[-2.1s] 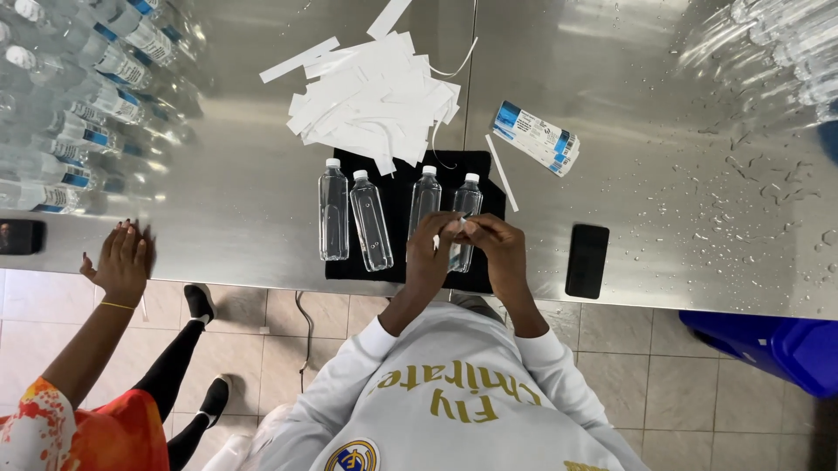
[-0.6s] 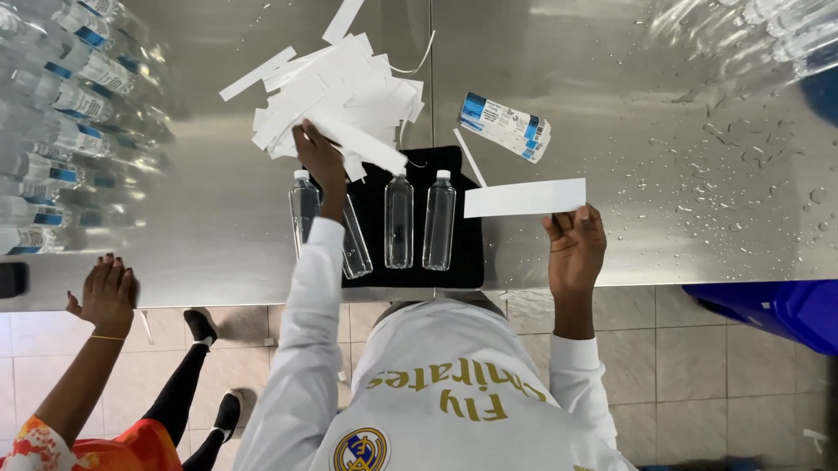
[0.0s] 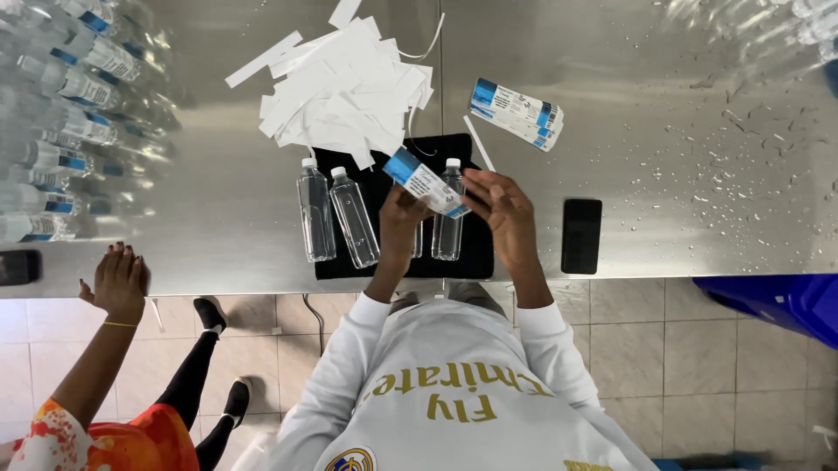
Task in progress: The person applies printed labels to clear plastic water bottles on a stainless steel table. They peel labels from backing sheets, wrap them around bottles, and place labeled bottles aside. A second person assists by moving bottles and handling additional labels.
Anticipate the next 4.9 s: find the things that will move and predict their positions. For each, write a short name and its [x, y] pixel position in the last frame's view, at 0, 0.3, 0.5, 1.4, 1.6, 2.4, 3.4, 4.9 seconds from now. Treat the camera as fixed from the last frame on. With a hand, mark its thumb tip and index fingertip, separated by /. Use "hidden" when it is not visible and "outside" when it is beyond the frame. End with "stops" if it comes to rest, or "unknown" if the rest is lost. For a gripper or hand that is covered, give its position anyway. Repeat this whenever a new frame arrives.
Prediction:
clear plastic water bottle: [448, 217] [451, 205] [469, 199] [474, 199] [474, 199] [470, 199] [381, 224] [204, 239]
blue and white printed label: [426, 183] [420, 196] [432, 200] [471, 229] [471, 230] [459, 227] [389, 237] [217, 238]
left hand: [428, 196]/[423, 185] [414, 204]/[411, 196] [428, 207]/[423, 199] [459, 232]/[450, 241] [466, 225]/[457, 237] [450, 232]/[448, 240] [408, 255]/[386, 219] [420, 204]/[419, 193]
right hand: [486, 190]/[480, 173] [431, 220]/[475, 188] [456, 223]/[486, 184] [492, 234]/[496, 233] [493, 235]/[496, 233] [482, 224]/[491, 215] [384, 259]/[382, 206] [456, 227]/[459, 206]

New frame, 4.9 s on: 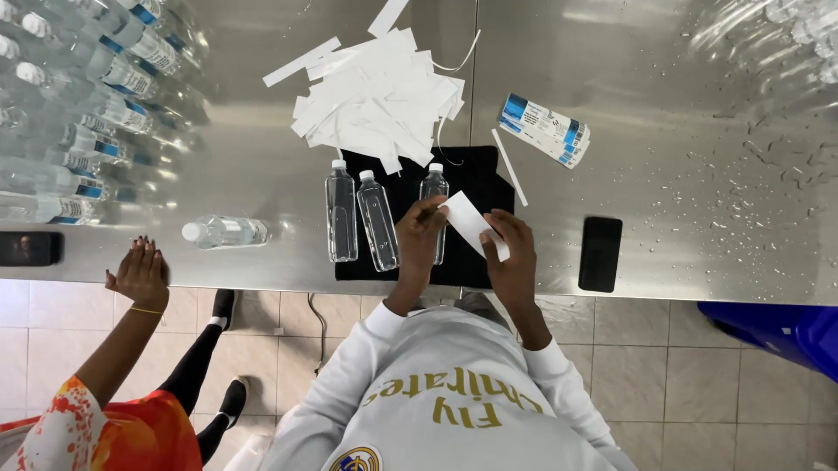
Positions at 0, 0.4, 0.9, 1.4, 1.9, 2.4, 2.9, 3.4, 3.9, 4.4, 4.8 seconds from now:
blue and white printed label: [474, 225] [474, 232] [484, 261] [444, 227] [480, 231] [523, 222] [535, 224] [542, 205] [589, 199] [514, 225] [514, 232]
white label backing strip: [474, 225] [475, 233] [487, 262] [446, 227] [483, 231] [530, 219] [542, 219] [484, 186] [432, 144] stops
left hand: [447, 211]/[445, 200] [468, 230]/[464, 219] [468, 241]/[480, 228] [421, 204]/[417, 186] [468, 217]/[463, 201] [497, 218]/[509, 217] [513, 212]/[529, 215] [451, 172]/[463, 185] [417, 128]/[409, 112] [513, 203]/[517, 197] [500, 207]/[508, 207]
right hand: [483, 235]/[486, 214] [470, 243]/[478, 220] [480, 244]/[485, 234] [491, 284]/[488, 276] [502, 224]/[499, 219] [508, 228]/[502, 225] [519, 225]/[524, 220] [580, 218]/[576, 217] [616, 211]/[614, 205] [531, 220]/[524, 206] [527, 225]/[515, 208]

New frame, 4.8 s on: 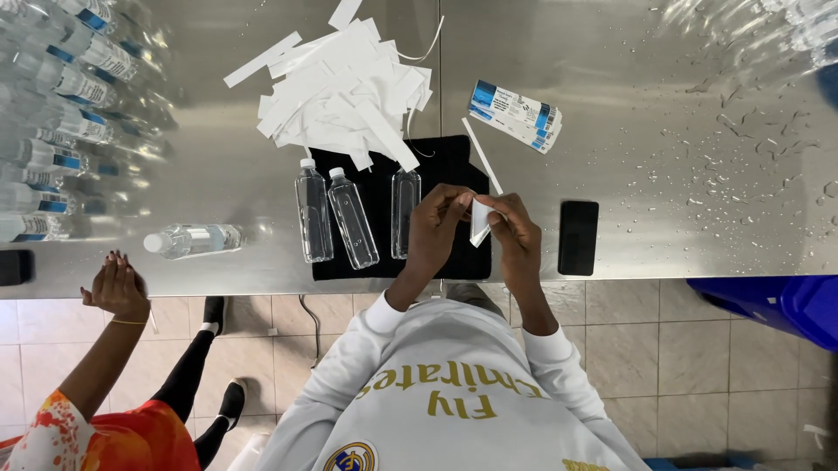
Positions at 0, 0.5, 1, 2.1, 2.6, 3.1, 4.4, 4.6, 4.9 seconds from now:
clear plastic water bottle: [405, 212] [405, 212] [405, 212] [432, 195] [432, 200] [432, 200] [408, 196] [360, 239] [269, 270]
blue and white printed label: [481, 220] [525, 176] [465, 187] [412, 209] [437, 225] [435, 227] [389, 218] [356, 254] [284, 261]
left hand: [465, 195]/[474, 195] [319, 127]/[314, 123] [395, 175]/[395, 157] [401, 211]/[403, 214] [423, 232]/[417, 231] [420, 232]/[411, 230] [403, 257]/[379, 218] [389, 259]/[356, 224] [317, 256]/[283, 251]
right hand: [492, 212]/[479, 195] [568, 199]/[573, 186] [497, 196]/[497, 184] [432, 219]/[454, 190] [461, 229]/[464, 230] [456, 231]/[458, 229] [383, 240]/[389, 198] [358, 267]/[353, 205] [452, 150]/[450, 121]

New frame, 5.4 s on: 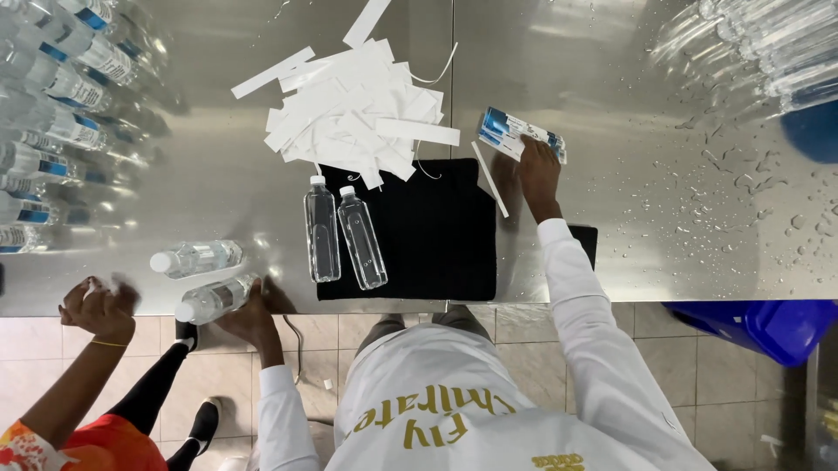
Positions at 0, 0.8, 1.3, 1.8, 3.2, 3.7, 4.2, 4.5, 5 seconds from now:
clear plastic water bottle: [219, 300] [216, 271] stops
blue and white printed label: [233, 294] [229, 268] stops
blue and white printed label: [521, 135] [453, 243] [462, 259] [468, 279] [465, 272] [470, 266] [529, 206] [494, 222] [320, 265]
white label backing strip: hidden [453, 243] [463, 259] [469, 280] [462, 270] [467, 263] [404, 156] [388, 156] hidden
left hand: [261, 278]/[220, 291] [400, 252]/[373, 226] [444, 256]/[442, 239] [461, 262]/[465, 249] [449, 243]/[472, 242] [450, 226]/[464, 241] [357, 135]/[370, 152] [390, 186]/[386, 167] [323, 266]/[317, 249]
right hand: [529, 146]/[522, 134] [474, 240]/[472, 226] [459, 262]/[467, 240] [471, 258]/[467, 255] [466, 253]/[458, 250] [470, 242]/[464, 238] [576, 233]/[571, 226] [506, 224]/[503, 221] [354, 246]/[371, 201]

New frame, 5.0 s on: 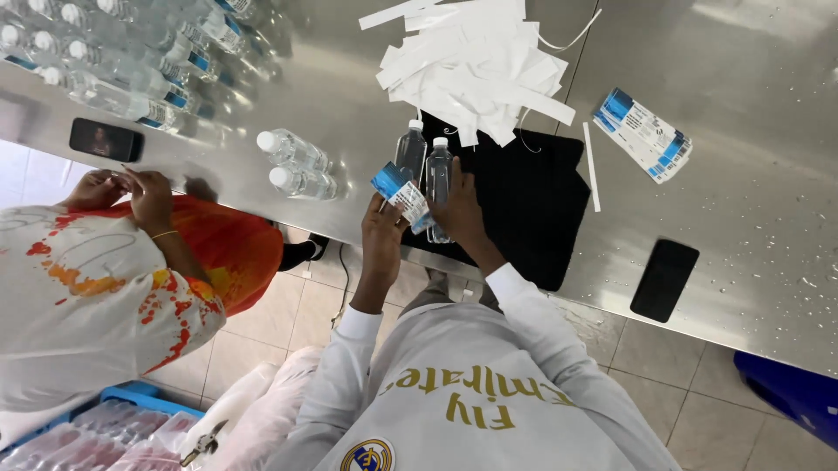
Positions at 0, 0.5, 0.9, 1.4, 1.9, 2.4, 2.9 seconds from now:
clear plastic water bottle: [440, 191] [509, 196] [514, 197] [514, 197] [514, 197] [514, 197] [507, 189]
blue and white printed label: [402, 198] [491, 213] [518, 227] [509, 228] [508, 229] [497, 221] [488, 206]
left hand: [405, 199]/[403, 182] [473, 199]/[463, 180] [496, 214]/[489, 210] [490, 214]/[482, 215] [488, 215]/[479, 217] [482, 214]/[476, 213] [479, 206]/[468, 199]
right hand: [433, 194]/[462, 154] [490, 231]/[511, 203] [535, 228]/[536, 231] [525, 230]/[529, 228] [522, 230]/[525, 229] [522, 233]/[536, 217] [496, 193]/[486, 201]

